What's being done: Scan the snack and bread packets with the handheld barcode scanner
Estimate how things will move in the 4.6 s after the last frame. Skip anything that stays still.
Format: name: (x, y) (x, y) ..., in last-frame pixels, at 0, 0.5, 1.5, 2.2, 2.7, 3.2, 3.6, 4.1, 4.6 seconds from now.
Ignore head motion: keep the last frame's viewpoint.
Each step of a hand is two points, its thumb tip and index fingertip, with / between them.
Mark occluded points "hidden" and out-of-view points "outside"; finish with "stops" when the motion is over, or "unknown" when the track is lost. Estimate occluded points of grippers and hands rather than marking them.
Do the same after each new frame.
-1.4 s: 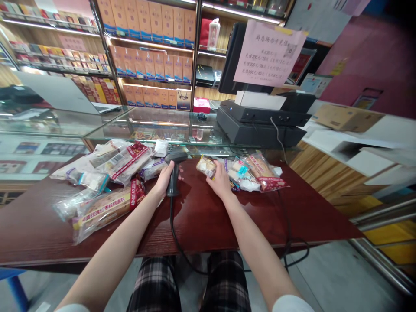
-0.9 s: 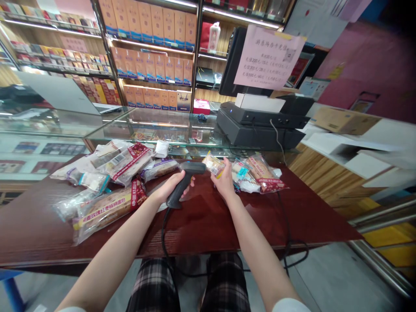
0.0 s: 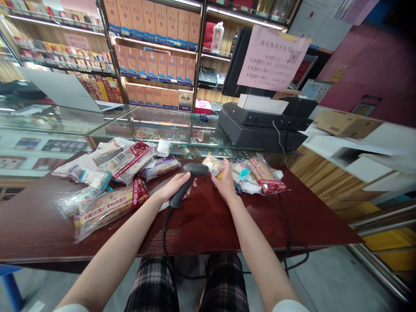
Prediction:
black handheld barcode scanner: (188, 179) (157, 159) (175, 170) (178, 172) (164, 164) (165, 163) (165, 163) (181, 172) (181, 173)
small yellow snack packet: (214, 166) (252, 163) (246, 163) (246, 163) (246, 163) (246, 163) (246, 163) (246, 163) hidden
purple-trimmed bread packet: (161, 168) (161, 168) (184, 171) (195, 176) (193, 180) (192, 185) (200, 172) (212, 164) (210, 165)
small white snack packet: (163, 147) (163, 147) (167, 159) (172, 157) (179, 161) stops
left hand: (191, 172)/(196, 182) (158, 153)/(163, 158) (180, 164)/(180, 171) (183, 165)/(185, 173) (165, 155)/(169, 162) (166, 155)/(169, 162) (167, 156)/(171, 163) (184, 166)/(189, 172) (182, 166)/(189, 174)
right hand: (214, 174)/(223, 158) (254, 167)/(261, 162) (217, 173)/(213, 171) (215, 175)/(212, 172) (204, 180)/(205, 178) (201, 190)/(206, 175) (207, 180)/(214, 171) (216, 173)/(221, 163) (214, 174)/(218, 162)

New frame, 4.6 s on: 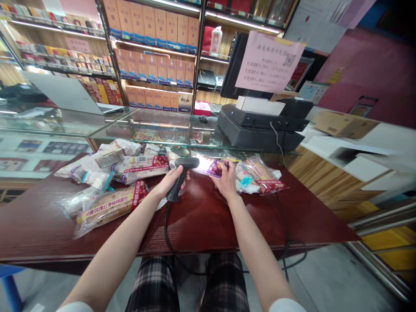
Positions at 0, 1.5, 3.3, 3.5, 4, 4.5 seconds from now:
black handheld barcode scanner: (181, 173) (121, 157) (145, 153) (168, 157) (173, 167) (175, 170)
purple-trimmed bread packet: (209, 166) (249, 162) (252, 165) stops
small white snack packet: (174, 157) (174, 157) (197, 157) (201, 158) (204, 153) (202, 154)
left hand: (182, 166)/(189, 174) (126, 153)/(127, 159) (148, 147)/(151, 149) (169, 152)/(175, 160) (174, 160)/(182, 171) (176, 163)/(185, 172)
right hand: (213, 174)/(217, 162) (234, 167)/(232, 163) (205, 162)/(207, 155) (207, 165)/(210, 156) (208, 166)/(211, 155) (204, 167)/(209, 155)

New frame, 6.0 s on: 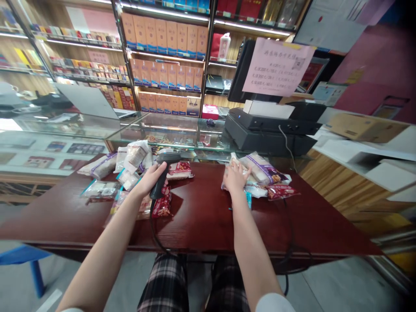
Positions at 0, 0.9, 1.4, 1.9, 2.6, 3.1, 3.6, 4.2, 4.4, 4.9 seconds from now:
black handheld barcode scanner: (163, 170) (165, 161) (164, 164) (163, 165) (174, 169) (177, 171) (175, 170) (172, 168) stops
small white snack packet: (235, 165) (215, 167) stops
long red-ended bread packet: (141, 204) (165, 190) (183, 185) (197, 170) (212, 158) (206, 159) (211, 157) (244, 160) (241, 163) (234, 169)
left hand: (167, 163)/(168, 172) (159, 155)/(172, 161) (162, 154)/(175, 164) (159, 155)/(172, 163) (173, 163)/(183, 172) (176, 165)/(186, 174) (175, 163)/(183, 173) (171, 160)/(180, 168) (172, 161)/(179, 169) (173, 161)/(176, 167)
right hand: (228, 174)/(225, 169) (182, 193)/(183, 179) (200, 185)/(195, 173) (209, 177)/(208, 166) (216, 167)/(219, 161) (210, 170)/(213, 162) (217, 166)/(220, 157) (243, 167)/(241, 162) (241, 166)/(238, 160) (201, 179)/(205, 171)

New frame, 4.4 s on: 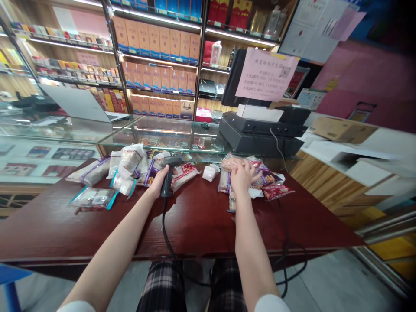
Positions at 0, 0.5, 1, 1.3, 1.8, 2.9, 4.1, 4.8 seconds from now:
black handheld barcode scanner: (168, 172) (167, 173) (167, 173) (168, 174) (169, 172) (175, 173) hidden (144, 163)
long red-ended bread packet: (237, 165) (228, 175) stops
red and white bread packet: (184, 175) (184, 175) (187, 180) (188, 181) (194, 178) (204, 169) (239, 166) (239, 164)
right hand: (237, 168)/(234, 162) (198, 182)/(202, 173) (197, 178)/(199, 181) (197, 183)/(206, 177) (203, 174)/(207, 166) (210, 169)/(218, 162) (226, 166)/(223, 164) (175, 173)/(179, 164)

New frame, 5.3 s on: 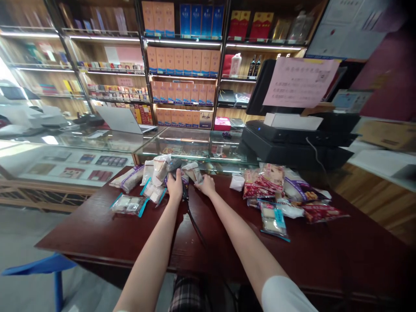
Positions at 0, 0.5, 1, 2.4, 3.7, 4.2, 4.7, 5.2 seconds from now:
black handheld barcode scanner: (177, 172) (187, 173) (205, 186) (205, 185) (199, 182) stops
white-wrapped cake packet: (194, 172) (225, 172) (238, 179) (248, 179) (267, 177) (272, 178) stops
purple-trimmed bread packet: (184, 180) (184, 180) (184, 180) (184, 180) (208, 185) (211, 187) (213, 189) (222, 184)
white-wrapped bread packet: (161, 168) (161, 168) (161, 168) (161, 168) (161, 168) (173, 174) (190, 183) (190, 183)
left hand: (178, 169)/(180, 174) (189, 171)/(190, 174) (206, 180)/(214, 188) (206, 179)/(210, 189) (200, 174)/(205, 182) unknown
right hand: (195, 185)/(201, 179) (227, 182)/(229, 171) (237, 190)/(235, 176) (239, 188)/(240, 175) (239, 186)/(234, 179) (225, 193)/(221, 188) (216, 196)/(223, 183) (227, 193)/(227, 181)

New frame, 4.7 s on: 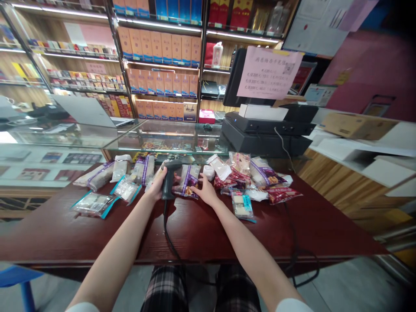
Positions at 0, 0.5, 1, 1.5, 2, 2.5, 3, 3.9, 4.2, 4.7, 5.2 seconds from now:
black handheld barcode scanner: (172, 175) (172, 174) (176, 178) (174, 176) (153, 167) (169, 174) (162, 171) (160, 170) (161, 169) (169, 176) (177, 179)
purple-trimmed bread packet: (188, 180) (196, 175) (202, 177) (202, 177) (233, 160) stops
white-wrapped bread packet: (156, 177) (156, 177) (156, 177) (156, 177) (165, 172) (185, 177) (183, 174) (189, 180) (193, 170) (204, 176) (205, 173)
right hand: (191, 187)/(198, 174) (201, 183)/(201, 172) (212, 184)/(206, 173) (212, 183)/(206, 173) (233, 165)/(238, 159) (219, 172)/(215, 167) (192, 192)/(191, 189) (192, 193)/(196, 176) (197, 181)/(199, 173) (210, 172)/(198, 174) (208, 172)/(209, 170)

